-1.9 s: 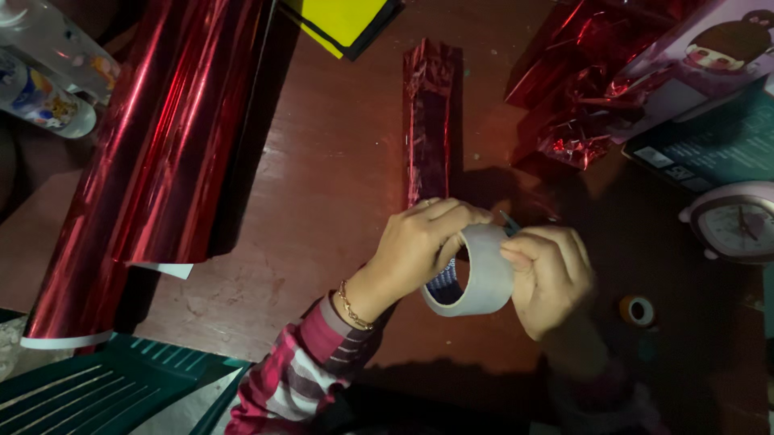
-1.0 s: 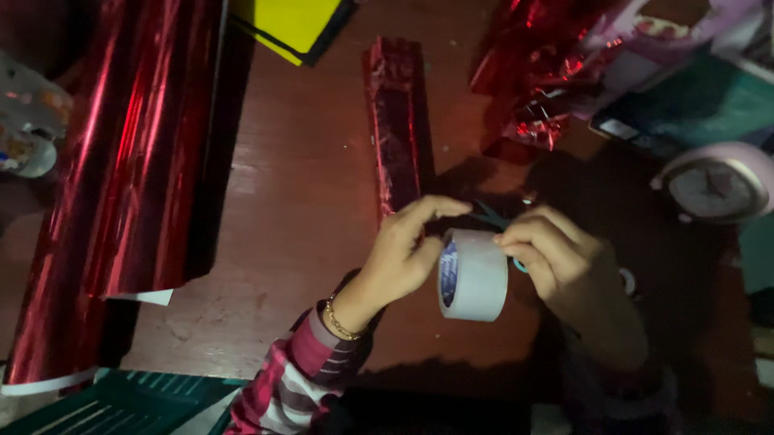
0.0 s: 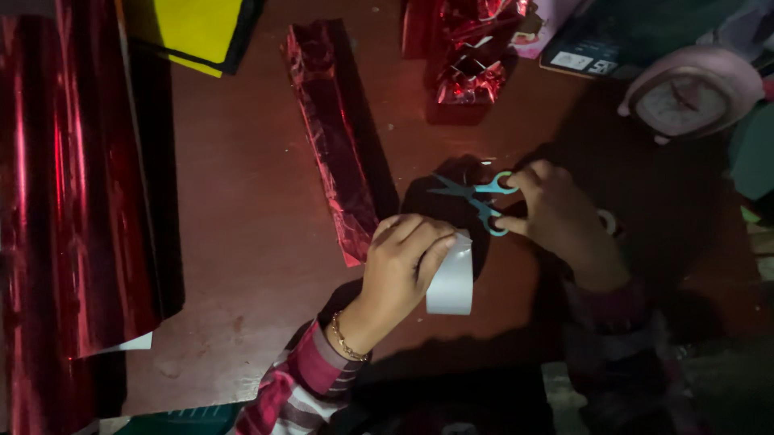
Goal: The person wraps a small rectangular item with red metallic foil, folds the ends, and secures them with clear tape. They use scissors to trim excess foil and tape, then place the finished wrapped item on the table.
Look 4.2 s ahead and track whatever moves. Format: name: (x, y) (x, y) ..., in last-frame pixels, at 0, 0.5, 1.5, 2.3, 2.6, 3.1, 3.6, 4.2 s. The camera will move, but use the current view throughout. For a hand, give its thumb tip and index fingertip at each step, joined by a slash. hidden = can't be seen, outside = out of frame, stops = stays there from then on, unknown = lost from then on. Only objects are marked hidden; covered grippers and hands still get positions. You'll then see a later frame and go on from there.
large roll of clear tape: (450, 274) (453, 277) (450, 279) (450, 279) (451, 279) (451, 278) (453, 279) (483, 247)
small blue-handled scissors: (475, 197) (501, 189) (516, 247) (519, 246) (516, 251) (512, 211) stops
small strip of clear tape: hidden hidden hidden hidden hidden (469, 244) (469, 242) (435, 205)
left hand: (452, 241)/(451, 235) (457, 251)/(456, 234) (459, 250)/(462, 237) (464, 248)/(463, 240) (461, 247)/(459, 239) (457, 243)/(464, 240) (457, 243)/(465, 237) (416, 216)/(427, 201)
right hand: (500, 224)/(506, 183) (527, 214)/(524, 202) (547, 288)/(544, 231) (549, 267)/(565, 242) (552, 289)/(544, 231) (535, 241)/(556, 216) (490, 278)/(488, 278) (503, 254)/(495, 255)

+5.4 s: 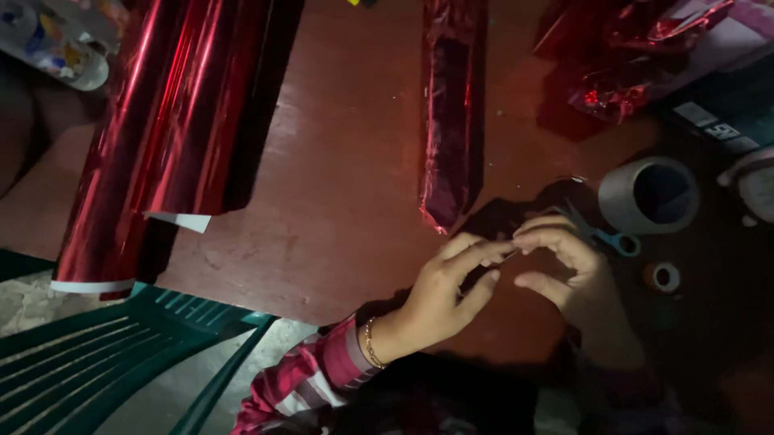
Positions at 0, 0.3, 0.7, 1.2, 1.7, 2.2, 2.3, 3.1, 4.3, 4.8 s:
long box wrapped in red foil: (447, 97) (447, 97) (447, 97) (448, 95) (449, 95) (448, 91) (447, 91) (450, 100) (462, 126) (469, 123)
small strip of clear tape: (510, 251) (506, 255) (539, 179) (492, 150) (468, 150) (463, 152) (463, 152) (456, 165) (528, 191) (497, 199)
left hand: (495, 274)/(513, 245) (487, 281)/(504, 253) (429, 245)/(447, 222) (426, 216)/(453, 195) (441, 212)/(452, 196) (434, 233)/(441, 225) (435, 232)/(440, 227) (438, 224)/(437, 215) (453, 214)/(461, 213) (476, 212)/(464, 213)
right hand: (516, 280)/(519, 247) (516, 253)/(517, 248) (539, 224)/(560, 188) (465, 217)/(506, 159) (448, 205)/(478, 165) (449, 203)/(477, 167) (449, 203)/(476, 167) (449, 215)/(469, 176) (537, 200)/(589, 166) (509, 205)/(518, 197)

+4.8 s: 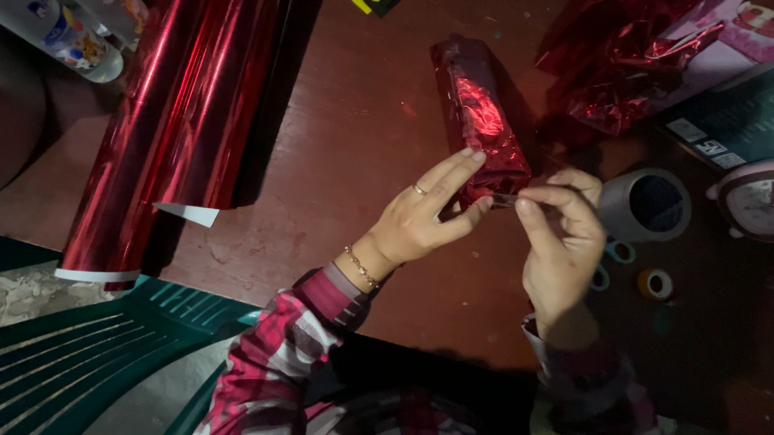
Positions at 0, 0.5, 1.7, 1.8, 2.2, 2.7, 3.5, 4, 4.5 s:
left hand: (484, 210)/(473, 210) (484, 209)/(468, 210) (482, 212)/(478, 206) (482, 213)/(477, 207) (483, 217)/(481, 208) (480, 216)/(480, 206) (473, 211)/(452, 213) (464, 208)/(489, 188) (460, 204)/(481, 180)
right hand: (515, 204)/(524, 196) (506, 198)/(512, 192) (497, 195)/(560, 180) (498, 195)/(560, 178) (508, 188)/(532, 170) (509, 192)/(530, 167) (507, 186)/(531, 175) (508, 192)/(524, 164) (510, 203)/(522, 165)

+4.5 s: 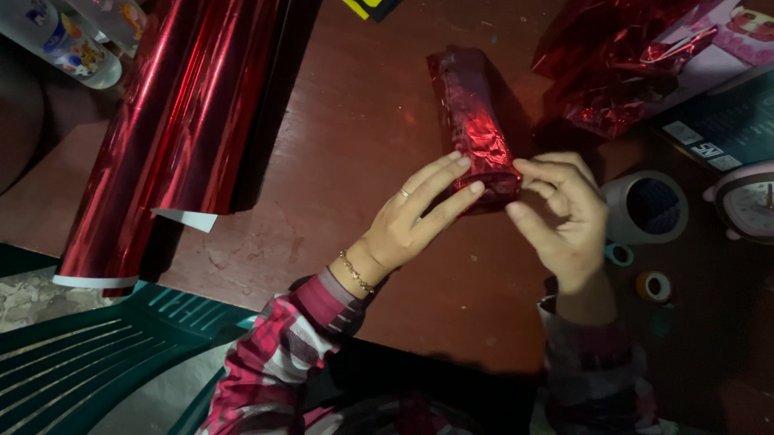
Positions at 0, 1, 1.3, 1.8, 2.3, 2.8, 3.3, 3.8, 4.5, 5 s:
long box wrapped in red foil: (474, 128) (475, 128) (481, 102) (512, 90) (546, 140) (551, 127) (553, 135) (569, 132) (581, 130) (585, 127)
left hand: (457, 206)/(478, 183) (456, 211)/(455, 199) (458, 224)/(476, 220) (474, 193)/(433, 107) (502, 197)/(489, 104) (509, 192)/(502, 117) (512, 185)/(508, 132) (529, 195)/(513, 130) (538, 191)/(541, 115) (547, 199)/(554, 111)
right hand: (508, 204)/(520, 167) (519, 186)/(524, 153) (510, 182)/(503, 139) (465, 206)/(492, 131) (535, 191)/(551, 143) (516, 190)/(536, 139) (573, 194)/(632, 110) (609, 110)/(654, 101) (610, 171)/(632, 73) (717, 116)/(724, 85)

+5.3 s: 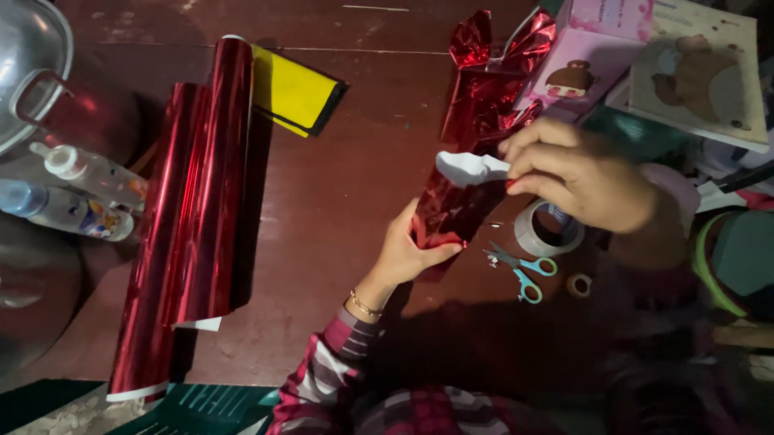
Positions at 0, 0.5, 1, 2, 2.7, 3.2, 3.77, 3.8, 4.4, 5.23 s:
long box wrapped in red foil: (455, 205) (464, 211) (463, 214) (463, 230) (470, 232) (465, 230) (469, 231) (467, 233) (468, 226) (473, 218)
left hand: (458, 247)/(444, 194) (448, 243)/(442, 221) (431, 228)/(427, 218) (471, 270)/(452, 200) (464, 253)/(449, 211) (440, 238)/(434, 220) (448, 222)/(443, 210) (448, 217)/(444, 212) (433, 197)/(427, 214) (465, 196)/(454, 195)
right hand: (514, 193)/(520, 181) (474, 234)/(473, 220) (475, 232)/(478, 212) (523, 226)/(521, 213) (504, 246)/(507, 199) (494, 231)/(497, 213) (491, 221)/(496, 206) (491, 221)/(495, 207) (507, 211)/(506, 207) (489, 233)/(488, 200)

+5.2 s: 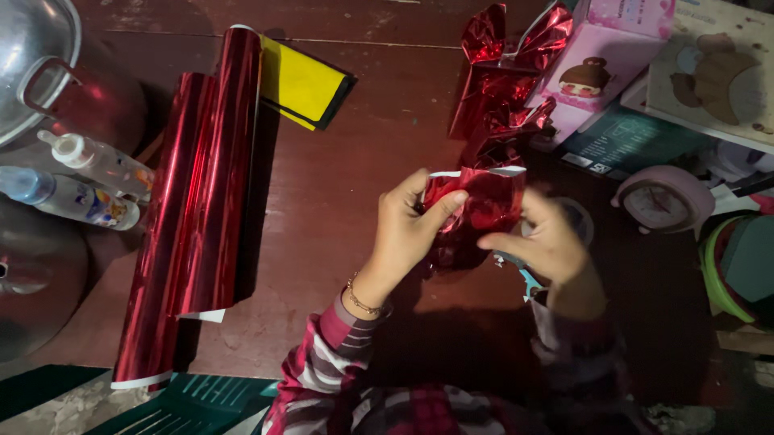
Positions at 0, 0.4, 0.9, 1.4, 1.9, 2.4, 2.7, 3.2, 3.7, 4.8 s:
long box wrapped in red foil: (472, 217) (471, 222) (466, 214) (463, 234) (457, 236) (426, 219) (432, 221) (450, 208) (460, 211) (475, 217)
left hand: (464, 195)/(453, 193) (453, 232)/(439, 227) (440, 229)/(429, 217) (442, 242)/(428, 241) (456, 262)/(448, 232) (418, 221)/(427, 212) (421, 216)/(431, 206) (432, 219)/(435, 219) (426, 222)/(427, 215) (445, 217)/(445, 206)
right hand: (488, 232)/(488, 198) (484, 234)/(486, 210) (478, 230)/(475, 221) (467, 243)/(472, 231) (476, 244)/(476, 233) (463, 238)/(468, 215) (456, 228)/(471, 215) (465, 220)/(463, 206) (480, 219)/(477, 209) (504, 216)/(499, 208)

